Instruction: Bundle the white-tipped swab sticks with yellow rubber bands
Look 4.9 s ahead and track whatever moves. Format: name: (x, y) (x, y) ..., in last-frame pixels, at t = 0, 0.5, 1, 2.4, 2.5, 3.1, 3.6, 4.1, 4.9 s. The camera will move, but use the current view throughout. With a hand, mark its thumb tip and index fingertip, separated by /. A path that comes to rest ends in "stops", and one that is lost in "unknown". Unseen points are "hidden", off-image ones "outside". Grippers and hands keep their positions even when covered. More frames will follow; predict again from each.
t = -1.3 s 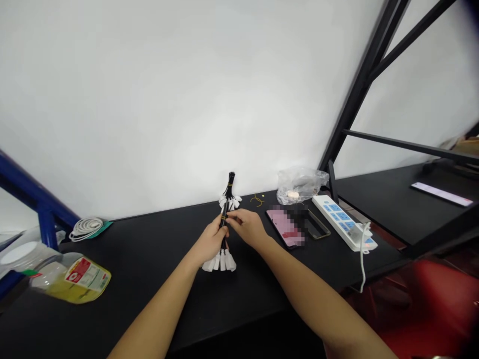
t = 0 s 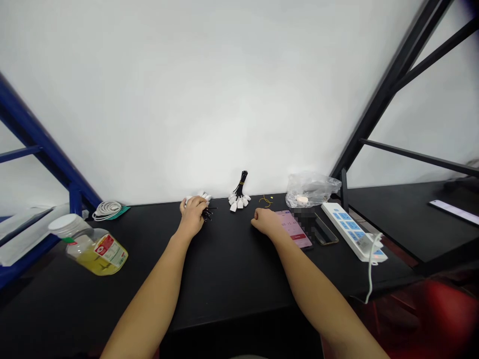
bunch of white-tipped black swab sticks: (202, 207) (191, 211) (180, 217) stops
bunch of white-tipped black swab sticks: (239, 194) (239, 194) (232, 199) (227, 244) (228, 245) (227, 229) (212, 207) (195, 212) (224, 219)
yellow rubber band: (242, 182) (242, 182) (236, 187) (239, 216) (240, 216) (244, 215) (248, 214) (248, 214) hidden
left hand: (200, 213)/(210, 209) (194, 227)/(206, 222) (222, 211)/(213, 198) (235, 238)/(242, 237) (236, 239)/(243, 238) (232, 223)/(238, 218) (218, 209)/(226, 205) (199, 222)/(201, 225) (227, 213)/(229, 213)
right hand: (256, 220)/(256, 220) (246, 197)/(249, 195) (231, 192)/(235, 194) (245, 217)/(245, 219) (246, 216)/(247, 218) (259, 218)/(260, 218) (259, 220)/(258, 219) (255, 217)/(253, 212) (243, 215)/(237, 215)

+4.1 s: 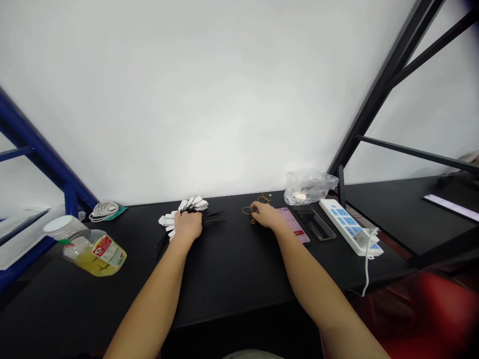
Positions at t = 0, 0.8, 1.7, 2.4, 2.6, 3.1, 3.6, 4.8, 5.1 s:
bunch of white-tipped black swab sticks: (194, 210) (223, 217) (234, 216) (232, 217) (237, 215) (235, 210) (237, 215) (230, 210) (232, 213)
left hand: (198, 221)/(200, 223) (226, 211)/(228, 211) (225, 219)/(242, 210) (226, 223)/(231, 211) (230, 224)/(236, 211) (231, 217)/(233, 218) (219, 209)/(222, 208) (233, 212)/(234, 214) (226, 207)/(226, 208)
right hand: (254, 214)/(251, 210) (242, 213)/(236, 213) (250, 212)/(245, 211) (245, 208)/(238, 207) (252, 199)/(246, 195) (235, 211)/(231, 210) (249, 212)/(249, 212) (234, 211)/(234, 206) (241, 218)/(246, 217)

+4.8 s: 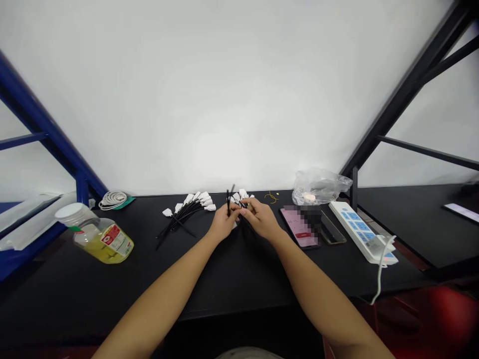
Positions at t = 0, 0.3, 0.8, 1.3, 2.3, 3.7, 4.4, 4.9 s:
bunch of white-tipped black swab sticks: (237, 207) (238, 210) (239, 212) (239, 212) (238, 214) (235, 213) (223, 215) (225, 215)
left hand: (239, 210)/(240, 211) (232, 204)/(232, 205) (233, 207)/(235, 203) (233, 205)/(235, 205) (234, 208)/(236, 201) (237, 210)/(238, 208) (230, 204)/(228, 209) (235, 208)/(233, 206)
right hand: (241, 209)/(240, 204) (247, 216)/(252, 215) (254, 201)/(255, 206) (252, 199)/(250, 193) (250, 203)/(238, 209) (250, 198)/(243, 208) (249, 204)/(249, 206) (245, 211)/(240, 203)

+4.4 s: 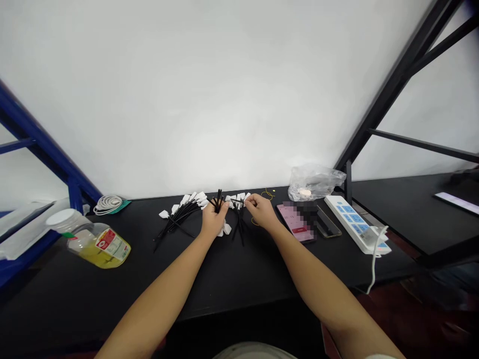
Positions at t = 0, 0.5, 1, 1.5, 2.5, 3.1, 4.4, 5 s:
left hand: (226, 202)/(225, 208) (232, 206)/(230, 204) (230, 203)/(227, 203) (227, 201)/(226, 206) (222, 197)/(222, 203) (224, 199)/(223, 211) (223, 199)/(224, 209) (229, 203)/(231, 197)
right hand: (246, 201)/(246, 204) (242, 209)/(237, 201) (245, 218)/(237, 219) (251, 197)/(245, 195) (243, 216)/(235, 213) (244, 213)/(237, 212) (244, 217)/(237, 218) (234, 210)/(232, 213)

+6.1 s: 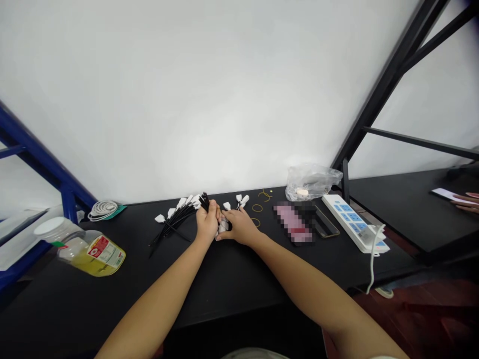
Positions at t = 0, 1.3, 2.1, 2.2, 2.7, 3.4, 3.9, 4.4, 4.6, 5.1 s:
bunch of white-tipped black swab sticks: (213, 216) (217, 217) (218, 217) (218, 217) (217, 218) (224, 219) (219, 219) stops
left hand: (214, 199)/(218, 213) (223, 202)/(225, 208) (222, 202)/(222, 211) (224, 203)/(223, 211) (222, 203)/(221, 212) (228, 208)/(233, 209) (223, 204)/(224, 212) stops
right hand: (216, 238)/(219, 217) (246, 198)/(243, 199) (244, 214)/(235, 215) (244, 215)/(236, 215) (243, 207)/(238, 207) (229, 217)/(227, 221) (242, 216)/(232, 214) (237, 215)/(235, 216) (235, 208)/(234, 207) (228, 224)/(229, 224)

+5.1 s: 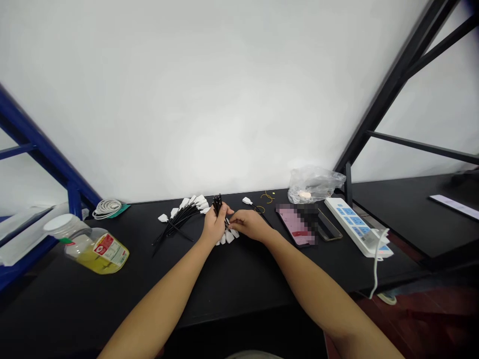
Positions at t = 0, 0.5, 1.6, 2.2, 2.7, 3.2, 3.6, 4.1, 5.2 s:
left hand: (227, 204)/(228, 210) (227, 205)/(227, 213) (234, 210)/(239, 207) (230, 208)/(235, 208) (235, 208)/(232, 215) unknown
right hand: (231, 225)/(232, 225) (255, 212)/(257, 210) (229, 216)/(229, 223) (228, 227)/(223, 217) (223, 248)/(219, 214) (221, 248)/(218, 214) (223, 248)/(219, 212) (223, 247)/(221, 210) (253, 217)/(251, 210)

